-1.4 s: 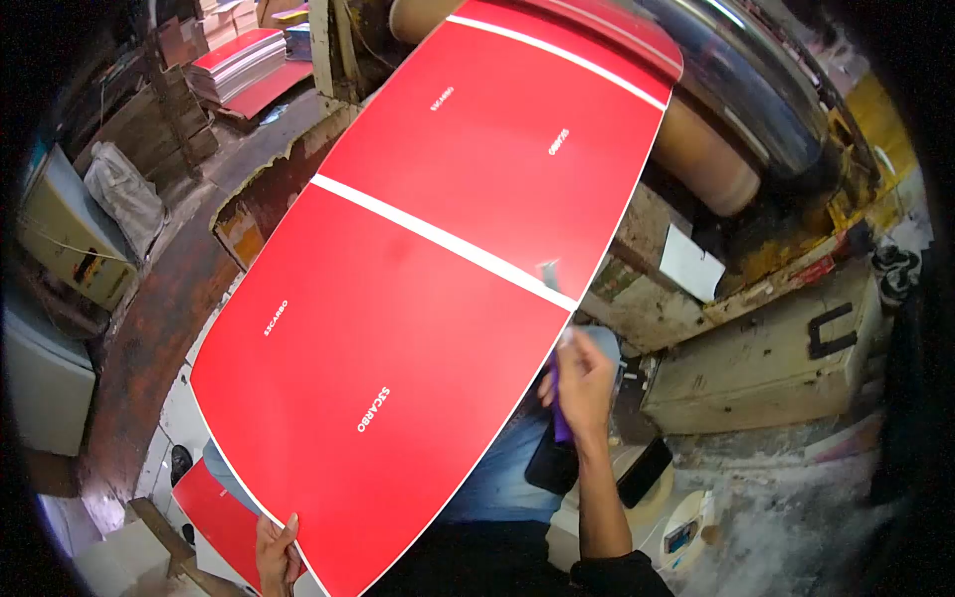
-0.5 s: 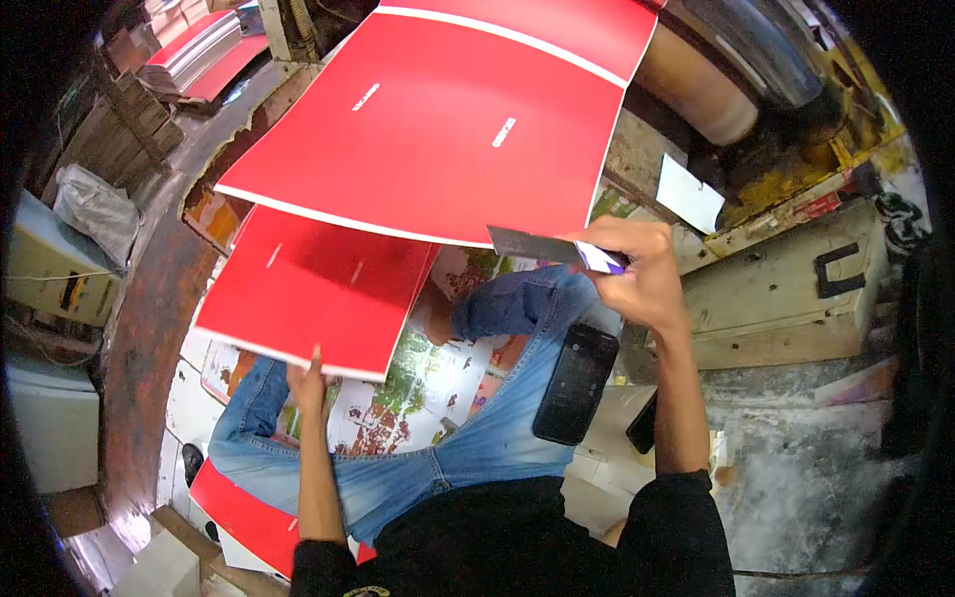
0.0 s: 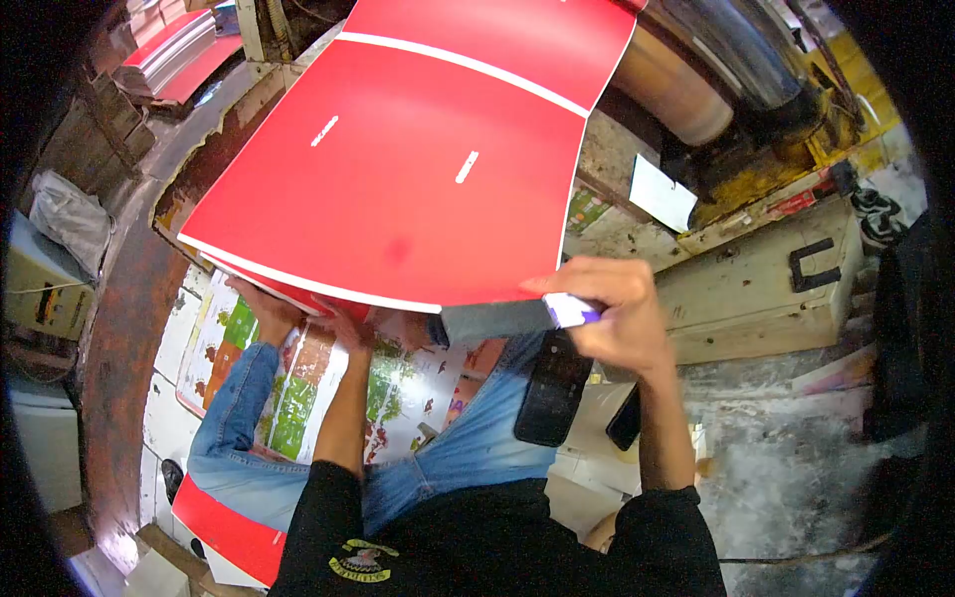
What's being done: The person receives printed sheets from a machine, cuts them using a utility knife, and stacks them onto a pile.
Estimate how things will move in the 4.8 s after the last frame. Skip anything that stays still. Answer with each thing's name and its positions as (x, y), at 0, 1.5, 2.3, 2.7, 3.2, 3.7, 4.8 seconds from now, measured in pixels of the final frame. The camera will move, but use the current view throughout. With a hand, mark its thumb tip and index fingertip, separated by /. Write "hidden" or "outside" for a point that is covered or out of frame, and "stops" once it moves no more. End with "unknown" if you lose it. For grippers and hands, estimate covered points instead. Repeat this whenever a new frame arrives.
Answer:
purple-handled utility knife: (534, 315) (633, 311) (524, 249) (613, 186) (577, 273) (516, 258) (559, 231)
red printed sheet: (395, 172) (319, 317) (300, 336) (265, 304) (321, 249) hidden hidden
red printed sheet: (489, 33) (451, 52) (441, 58) (456, 61) (431, 94) (401, 177) (348, 283)
red printed sheet: hidden outside outside outside outside (519, 7) (481, 56)
left hand: (380, 304)/(319, 298) (276, 484)/(254, 454) (246, 476)/(233, 452) (239, 423)/(225, 407) (269, 214)/(279, 205) (364, 310)/(353, 294) (293, 436)/(271, 410)
right hand: (572, 315)/(537, 286) (633, 301)/(619, 300) (540, 238)/(519, 202) (588, 187)/(578, 162) (568, 270)/(548, 241) (547, 283)/(522, 266) (554, 226)/(545, 224)

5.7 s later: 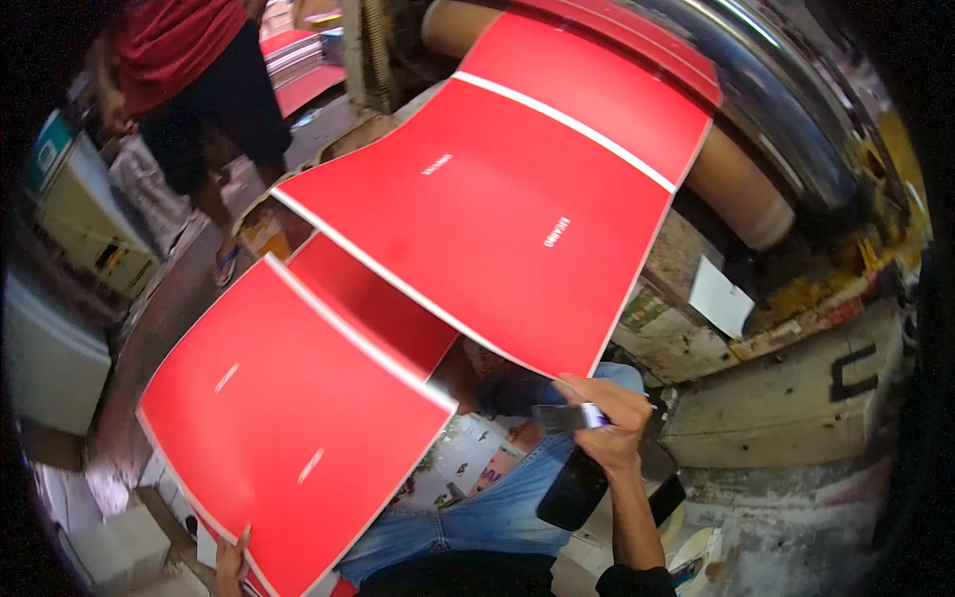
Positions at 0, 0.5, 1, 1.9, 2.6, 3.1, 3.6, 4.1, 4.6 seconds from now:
purple-handled utility knife: (576, 416) (523, 471) (501, 457) (618, 304) (635, 337) (548, 415) (626, 487) (654, 476) (663, 460)
red printed sheet: (284, 418) (332, 325) hidden hidden hidden hidden hidden hidden hidden
red printed sheet: (492, 216) (460, 250) (445, 288) (415, 358) (381, 314) hidden hidden hidden hidden
red printed sheet: (589, 90) (582, 97) (573, 112) (563, 167) (549, 205) (531, 262) (457, 291) (428, 325) (405, 342)
red printed sheet: hidden hidden hidden hidden hidden hidden hidden (656, 195) (598, 197)
left hand: (247, 535)/(239, 516) (345, 333)/(338, 325) (416, 420)/(402, 396) (350, 492)/(339, 462) (366, 370)/(357, 353) (391, 329)/(418, 287) (390, 386)/(389, 367) (346, 435)/(340, 411) (312, 459)/(307, 434)
right hand: (574, 404)/(568, 375) (534, 455)/(524, 430) (518, 489)/(501, 465) (640, 292)/(631, 256) (634, 337)/(609, 315) (593, 414)/(558, 381) (578, 505)/(637, 461) (627, 465)/(631, 459) (609, 486)/(636, 449)

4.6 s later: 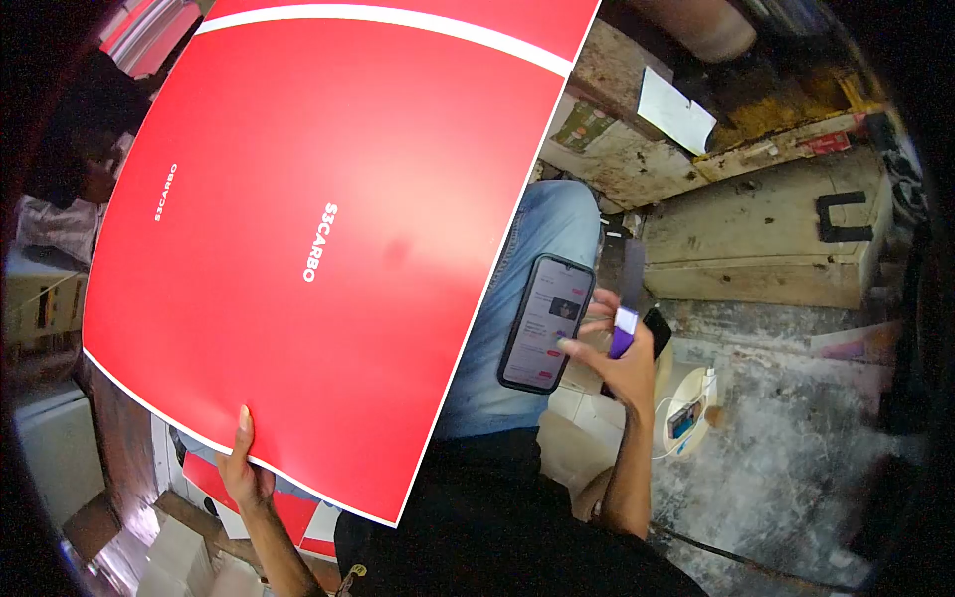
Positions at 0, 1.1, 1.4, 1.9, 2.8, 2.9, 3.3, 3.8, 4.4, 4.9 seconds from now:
purple-handled utility knife: (627, 310) (562, 112) (604, 80) (675, 91) (460, 251) (566, 120) (603, 89) (627, 58) (634, 154) (504, 265)
red printed sheet: (291, 246) (278, 256) (243, 300) (266, 150) hidden hidden hidden hidden hidden hidden
red printed sheet: (477, 15) outside outside outside (348, 78) (345, 87) (325, 155) (242, 253) (270, 150) hidden
red printed sheet: hidden outside outside outside outside outside outside outside outside (404, 34)
left hand: (242, 418)/(233, 392) (225, 435)/(214, 410) (205, 463)/(194, 439) (242, 203)/(234, 199) (286, 248)/(280, 245) (287, 280)/(284, 269) (263, 365)/(245, 332) (233, 431)/(224, 416) (262, 173)/(223, 169) (327, 139)/(335, 124)
right hand: (567, 349)/(591, 299) (579, 108)/(549, 61) (615, 86)/(590, 50) (629, 64)/(619, 47) (474, 296)/(450, 272) (596, 78)/(572, 76) (608, 72)/(594, 77) (601, 54)/(590, 32) (614, 153)/(582, 89) (513, 234)/(488, 189)

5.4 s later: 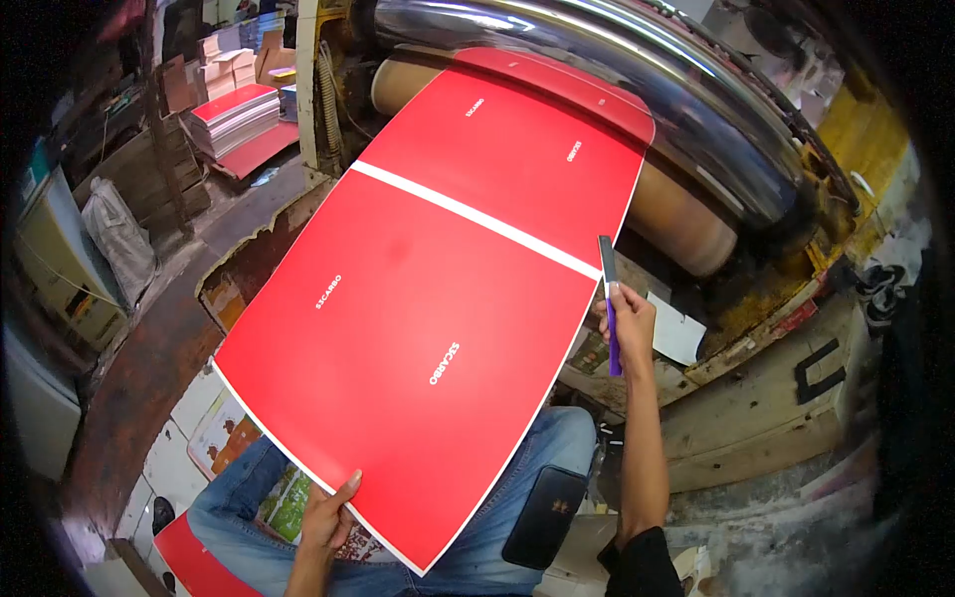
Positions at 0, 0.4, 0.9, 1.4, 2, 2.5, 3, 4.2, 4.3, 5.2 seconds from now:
purple-handled utility knife: (610, 303) (609, 322) (572, 325) (550, 378) (497, 429) (470, 456) (440, 508) (614, 316) (581, 336) (624, 360)
red printed sheet: (400, 343) (388, 378) (318, 410) (346, 343) (317, 360) (317, 360) (317, 360) hidden hidden hidden
red printed sheet: (510, 157) (500, 179) (470, 198) (487, 262) (423, 299) (380, 277) (398, 292) (374, 383) (368, 382) (357, 329)
red printed sheet: hidden hidden hidden hidden (555, 175) (480, 137) (507, 138) (502, 166) (494, 168) (473, 207)
left hand: (355, 474)/(343, 451) (339, 505)/(329, 484) (292, 509)/(288, 498) (331, 379)/(284, 364) (180, 402)/(203, 371) (241, 357)/(281, 327) (254, 343)/(292, 320) (294, 500)/(281, 470) (298, 502)/(285, 476) (325, 340)/(313, 334)
right hand: (616, 285)/(605, 283) (605, 306)/(613, 284) (569, 322)/(560, 308) (574, 386)/(558, 355) (530, 432)/(502, 403) (504, 456)/(474, 428) (472, 505)/(444, 470) (607, 307)/(617, 281) (588, 318)/(578, 290) (613, 354)/(597, 327)

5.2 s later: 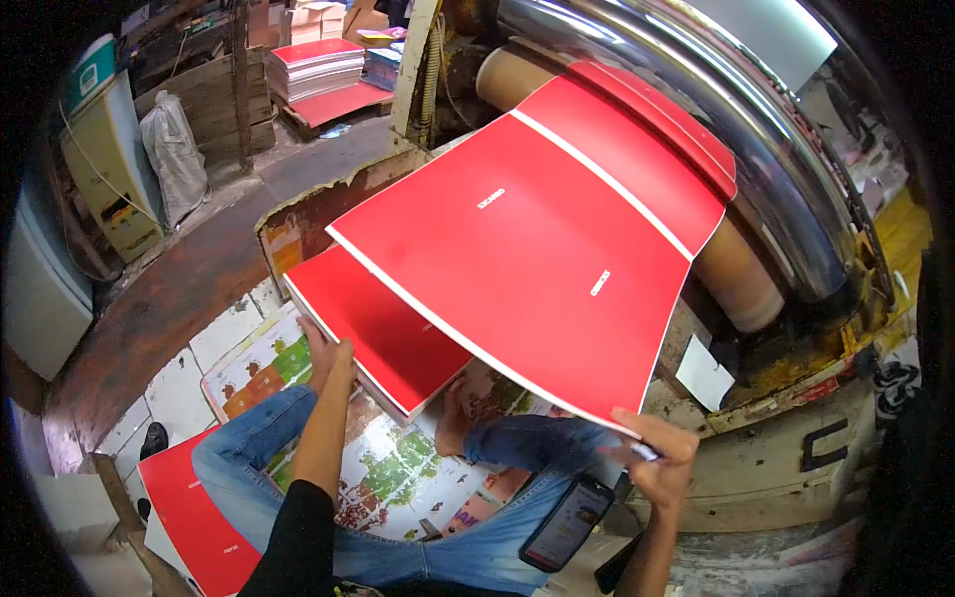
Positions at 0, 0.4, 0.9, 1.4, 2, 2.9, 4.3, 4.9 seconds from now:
purple-handled utility knife: (637, 449) (531, 523) (682, 338) (668, 338) (648, 319) (629, 437) (692, 326) (655, 315)
red printed sheet: (376, 328) (319, 300) hidden hidden hidden hidden hidden hidden
red printed sheet: (534, 254) (513, 287) (485, 321) (455, 355) (381, 340) (383, 315) hidden hidden
red printed sheet: (630, 152) (641, 158) (627, 174) (614, 189) (589, 203) (531, 255) (488, 332) (375, 367)
red printed sheet: hidden hidden hidden hidden hidden (626, 140) (628, 180) (594, 193)
left hand: (340, 330)/(329, 319) (397, 396)/(404, 357) (411, 418)/(405, 403) (378, 458)/(368, 430) (337, 399)/(330, 385) (407, 403)/(385, 359) (411, 439)/(402, 413) (330, 451)/(319, 432)
right hand: (628, 439)/(622, 412) (546, 519)/(532, 480) (689, 327)/(679, 322) (675, 335)/(695, 311) (637, 334)/(629, 316) (627, 432)/(608, 394) (678, 334)/(682, 325) (653, 334)/(643, 313)

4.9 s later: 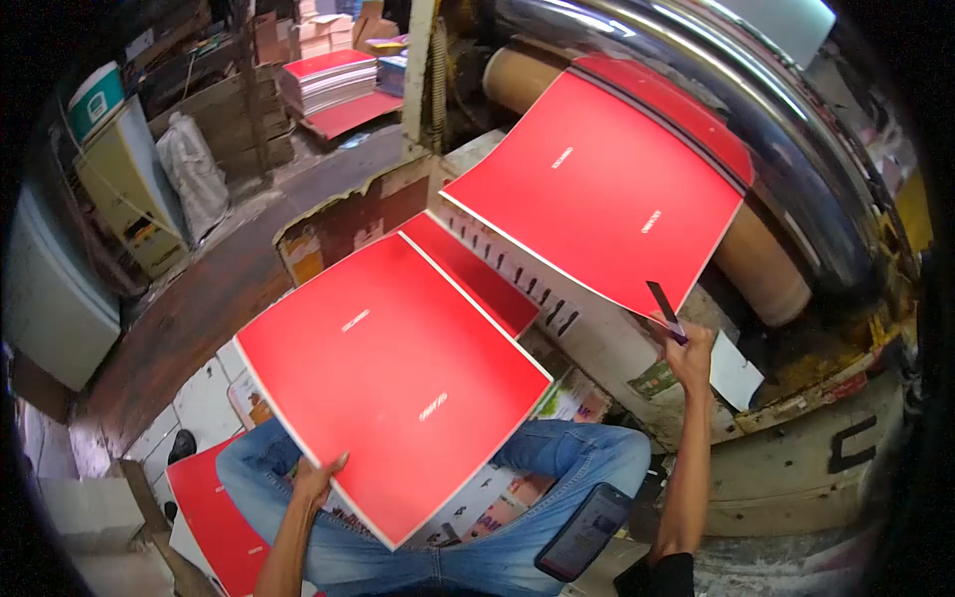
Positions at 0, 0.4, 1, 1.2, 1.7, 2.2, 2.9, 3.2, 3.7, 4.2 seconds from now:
purple-handled utility knife: (667, 315) (666, 379) (605, 439) (589, 460) (711, 336) (718, 293) (709, 232) (703, 256) (703, 310) (666, 359)
red printed sheet: (391, 373) (416, 315) (393, 318) (393, 318) (393, 318) hidden hidden hidden hidden hidden
red printed sheet: (600, 194) (590, 218) (571, 241) (563, 260) (548, 280) (553, 295) (470, 333) (436, 316) (442, 283) (432, 278)
red printed sheet: hidden (665, 128) (665, 134) (662, 141) (663, 155) (659, 165) (641, 186) (645, 182) (627, 148) (610, 178)
left hand: (346, 456)/(336, 437) (387, 372)/(356, 352) (506, 375)/(512, 348) (521, 353)/(518, 336) (497, 380)/(493, 366) (493, 384)/(484, 370) (419, 415)/(403, 404) (399, 362)/(387, 359) (448, 370)/(407, 342) (446, 307)/(466, 303)
right hand: (666, 335)/(655, 313) (665, 382)/(651, 348) (619, 446)/(611, 407) (608, 471)/(601, 425) (717, 330)/(709, 319) (717, 274)/(709, 280) (720, 256)/(707, 234) (708, 268)/(703, 257) (711, 322)/(696, 285) (692, 371)/(676, 331)

